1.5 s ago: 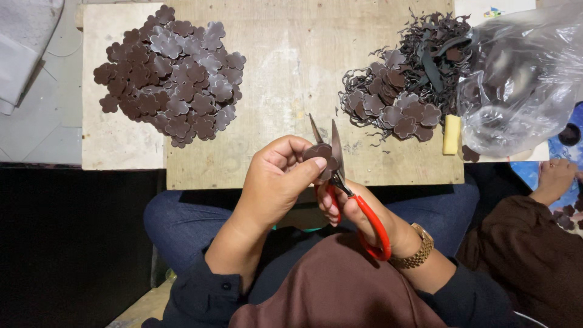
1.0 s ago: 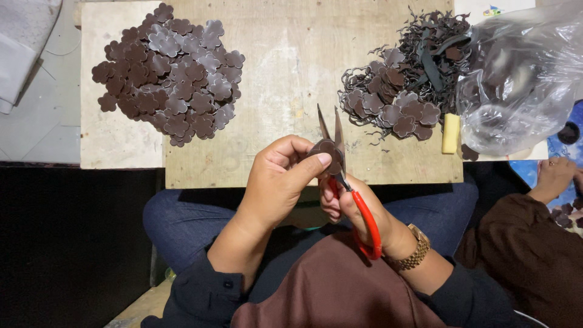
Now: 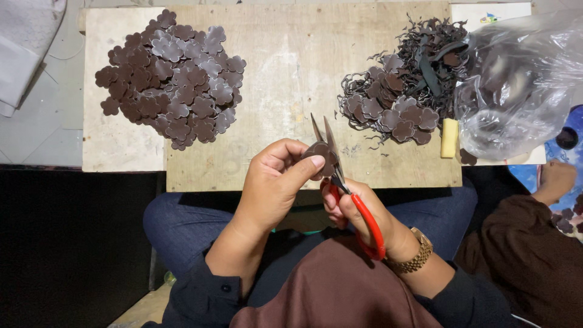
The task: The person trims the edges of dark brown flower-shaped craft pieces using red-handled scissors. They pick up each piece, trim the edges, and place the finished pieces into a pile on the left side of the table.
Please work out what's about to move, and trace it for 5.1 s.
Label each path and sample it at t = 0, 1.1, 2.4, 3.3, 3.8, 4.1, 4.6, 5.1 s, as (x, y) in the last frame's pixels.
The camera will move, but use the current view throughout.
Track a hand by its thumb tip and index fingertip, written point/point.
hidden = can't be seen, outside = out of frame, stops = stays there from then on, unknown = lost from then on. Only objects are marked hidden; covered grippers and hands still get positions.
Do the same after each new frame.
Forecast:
red-handled scissors: (339, 180) (333, 182) (329, 184) stops
dark brown flower-shaped piece: (320, 159) (302, 156) (299, 149) stops
left hand: (316, 161)/(316, 159) (301, 151)/(304, 153) (304, 152)/(296, 144) (303, 151)/(294, 141) (302, 153)/(293, 141) (306, 157)/(298, 144) (303, 154)/(294, 142) (298, 152)/(289, 136)

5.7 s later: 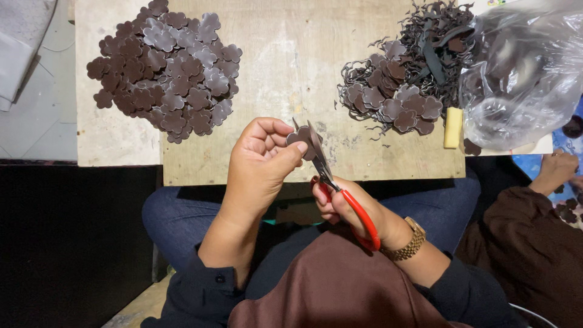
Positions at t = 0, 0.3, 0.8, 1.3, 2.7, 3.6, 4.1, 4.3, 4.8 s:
dark brown flower-shaped piece: (303, 142) (303, 142) (309, 147) (314, 151) (316, 157) (319, 155) (319, 151) stops
left hand: (300, 146)/(290, 131) (302, 146)/(291, 131) (308, 152)/(301, 137) (313, 153)/(309, 148) (316, 155)/(316, 156) (315, 154)/(313, 157) (315, 150)/(315, 152) stops
right hand: (336, 196)/(326, 207) (337, 193)/(326, 205) (341, 196)/(316, 200) (344, 198)/(305, 180) (349, 193)/(309, 187) (349, 193)/(313, 185) (340, 186)/(323, 196) stops

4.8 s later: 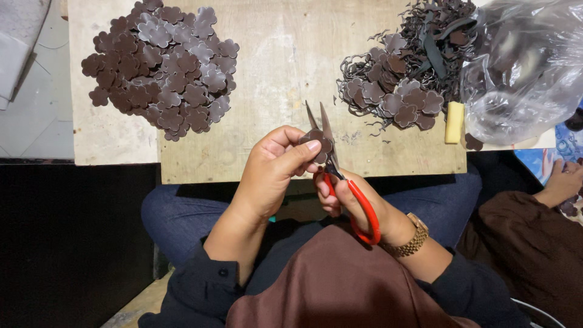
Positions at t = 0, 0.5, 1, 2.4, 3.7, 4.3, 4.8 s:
dark brown flower-shaped piece: (315, 146) (311, 144) (305, 144) (299, 141) (290, 136) (297, 138) (295, 138)
left hand: (312, 145)/(311, 145) (309, 144)/(307, 143) (300, 139)/(300, 140) (299, 139)/(299, 134) (296, 138)/(289, 123) (303, 142)/(294, 124) (301, 141)/(290, 121)

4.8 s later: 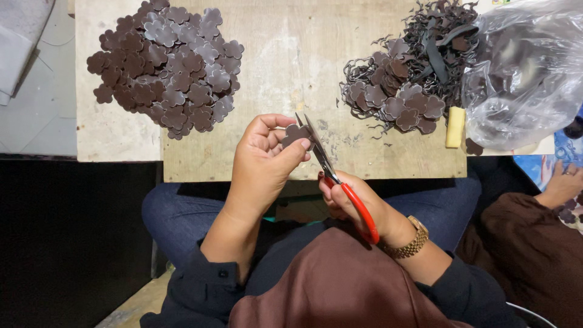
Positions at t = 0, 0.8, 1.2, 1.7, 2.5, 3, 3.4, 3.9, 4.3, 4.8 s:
dark brown flower-shaped piece: (298, 138) (300, 138) (302, 136) (304, 135) (302, 133) (306, 133) (312, 136) (312, 135) (316, 143) (319, 148)
left hand: (304, 142)/(294, 122) (305, 142)/(294, 122) (308, 140)/(294, 122) (308, 139)/(294, 122) (302, 138)/(287, 124) (301, 139)/(286, 123) (307, 141)/(289, 128) (308, 140)/(290, 127) (316, 149)/(313, 140) (319, 152)/(315, 152)
right hand: (335, 188)/(327, 200) (338, 193)/(324, 199) (338, 186)/(324, 198) (339, 186)/(329, 198) (338, 188)/(329, 199) (337, 191)/(327, 200) (339, 189)/(325, 198) (339, 186)/(327, 198) (345, 194)/(318, 197) (348, 191)/(316, 192)

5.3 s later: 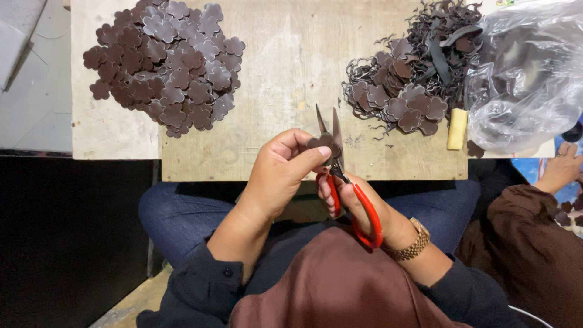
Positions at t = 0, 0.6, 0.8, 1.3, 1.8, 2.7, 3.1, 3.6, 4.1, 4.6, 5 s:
red-handled scissors: (338, 171) (341, 168) (341, 168) (339, 167) (339, 167) (333, 170) (333, 169) (335, 166) (355, 156) (385, 139) (427, 132)
dark brown flower-shaped piece: (324, 149) (327, 145) (328, 144) (322, 145) (318, 142) (311, 143) (310, 142) (298, 137) (302, 142) hidden hidden
left hand: (322, 152)/(319, 154) (327, 147)/(323, 152) (327, 147)/(324, 150) (321, 142)/(320, 145) (316, 139)/(318, 138) (313, 140)/(311, 148) (314, 138)/(312, 144) (304, 137)/(308, 131) (294, 134)/(304, 129) (224, 89)/(178, 74) (316, 161)/(274, 117)
right hand: (345, 186)/(313, 185) (347, 183)/(331, 193) (346, 182)/(332, 194) (345, 181)/(334, 195) (345, 181)/(335, 196) (338, 188)/(328, 199) (339, 186)/(332, 199) (340, 180)/(331, 193) (359, 167)/(346, 179) (386, 149)/(369, 162) (427, 142)/(404, 153)

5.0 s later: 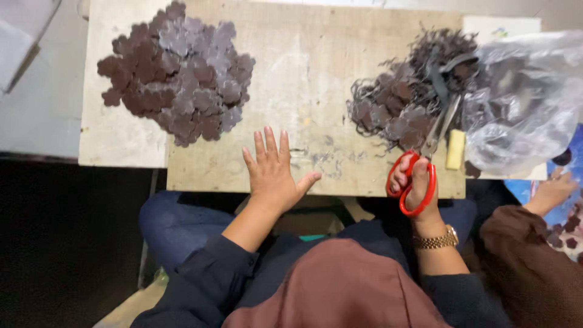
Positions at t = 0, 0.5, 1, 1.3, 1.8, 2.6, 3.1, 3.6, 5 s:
red-handled scissors: (427, 151) (442, 139) (442, 138) (442, 142) (445, 139) (445, 142) (444, 142) (441, 141) (425, 128)
dark brown flower-shaped piece: hidden hidden hidden (377, 112) (374, 114) (340, 112) (340, 113) (359, 109) hidden
left hand: (319, 175)/(280, 130) (383, 150)/(358, 100) (386, 128)/(372, 96) (382, 126)/(372, 103) (367, 116)/(369, 105) (341, 121)/(331, 104) (343, 120)/(332, 113) (363, 138)/(359, 123) (360, 115)/(330, 78)
right hand: (427, 161)/(404, 170) (431, 143)/(409, 155) (427, 144)/(410, 155) (427, 145)/(411, 157) (427, 148)/(411, 158) (426, 150)/(411, 160) (425, 148)/(410, 158) (421, 144)/(409, 154) (401, 128)/(393, 144)

